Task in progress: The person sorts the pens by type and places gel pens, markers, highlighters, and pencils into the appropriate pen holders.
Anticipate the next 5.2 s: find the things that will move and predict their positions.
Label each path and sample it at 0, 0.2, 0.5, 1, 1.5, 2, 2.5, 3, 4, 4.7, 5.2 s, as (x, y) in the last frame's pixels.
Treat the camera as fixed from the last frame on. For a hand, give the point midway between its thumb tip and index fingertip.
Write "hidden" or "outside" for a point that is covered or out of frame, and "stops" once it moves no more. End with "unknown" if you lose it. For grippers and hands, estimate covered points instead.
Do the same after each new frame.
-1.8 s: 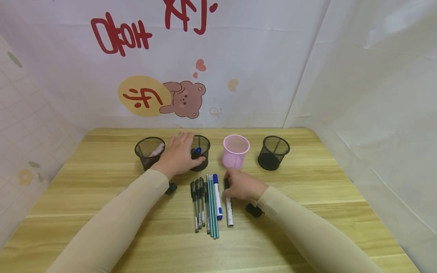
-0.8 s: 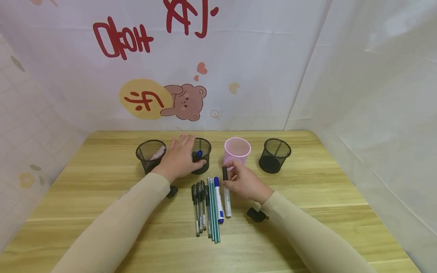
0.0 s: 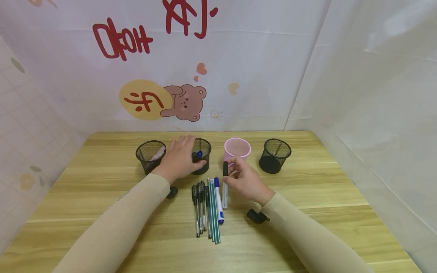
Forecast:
white marker with black cap: (225, 186) (225, 183) (225, 180) (223, 175) (221, 169) (219, 165) (218, 157) (216, 147) (209, 145) (205, 151) (205, 152)
right hand: (224, 174) (225, 174) (225, 172) (225, 169) (223, 164) (222, 161) (220, 153) (220, 143) (212, 141) (208, 150) (209, 151)

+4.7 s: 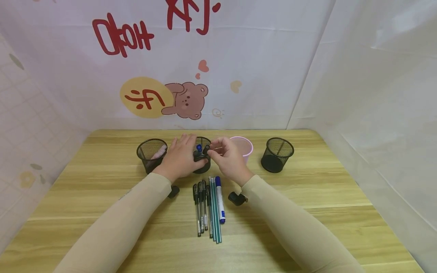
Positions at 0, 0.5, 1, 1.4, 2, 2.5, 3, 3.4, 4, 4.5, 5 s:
right hand: (210, 149) (210, 150) (212, 165) (215, 180) (216, 187) (217, 189) (219, 191) (218, 191) (219, 191) (219, 190) (219, 183)

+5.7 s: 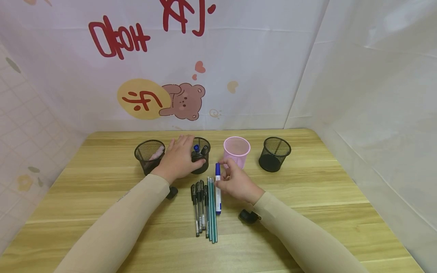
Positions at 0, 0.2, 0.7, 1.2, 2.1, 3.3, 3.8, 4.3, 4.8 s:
white marker with blue cap: (218, 189) (218, 187) (216, 178) (216, 169) (216, 149) (211, 146) (205, 149) (203, 153) (203, 153)
right hand: (216, 175) (216, 173) (218, 167) (217, 163) (218, 147) (214, 144) (209, 149) (210, 150) (224, 146)

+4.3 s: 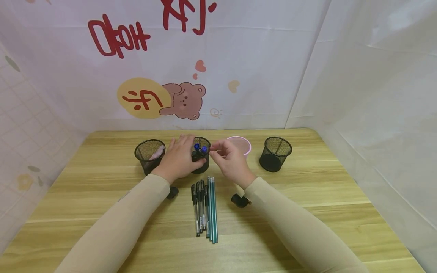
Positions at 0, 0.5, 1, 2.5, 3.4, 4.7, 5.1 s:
left hand: (200, 148) (200, 148) (200, 148) (200, 146) (195, 179) (197, 195) (195, 193)
right hand: (211, 150) (224, 145) (235, 144) stops

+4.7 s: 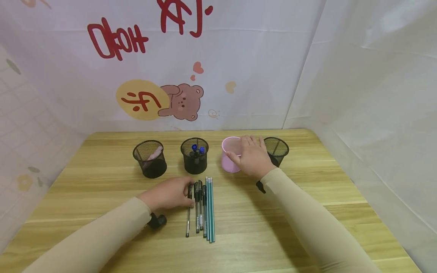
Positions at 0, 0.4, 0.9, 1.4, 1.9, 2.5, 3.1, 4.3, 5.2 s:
clear gel pen with black cap: (188, 211) (184, 210) (180, 206) (183, 202) (189, 194) (212, 161) (225, 128) (230, 149) (235, 146)
left hand: (194, 195) (192, 193) (191, 190) (196, 184) (203, 174) (220, 147) (225, 115) (233, 130) (222, 152)

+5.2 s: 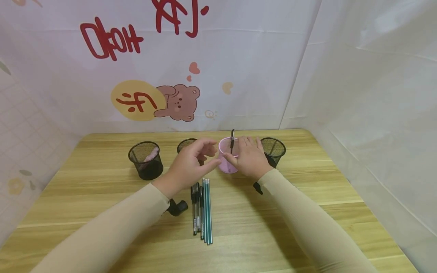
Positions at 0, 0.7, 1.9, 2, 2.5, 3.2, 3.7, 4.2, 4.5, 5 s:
clear gel pen with black cap: (195, 210) (195, 210) (192, 209) (192, 209) (188, 208) (180, 202) (180, 200) (182, 196) (182, 195) (185, 193)
left hand: (219, 153) (197, 180) (197, 192) (196, 192) (196, 191) (193, 190) (191, 187) (194, 184) (196, 181) (198, 178)

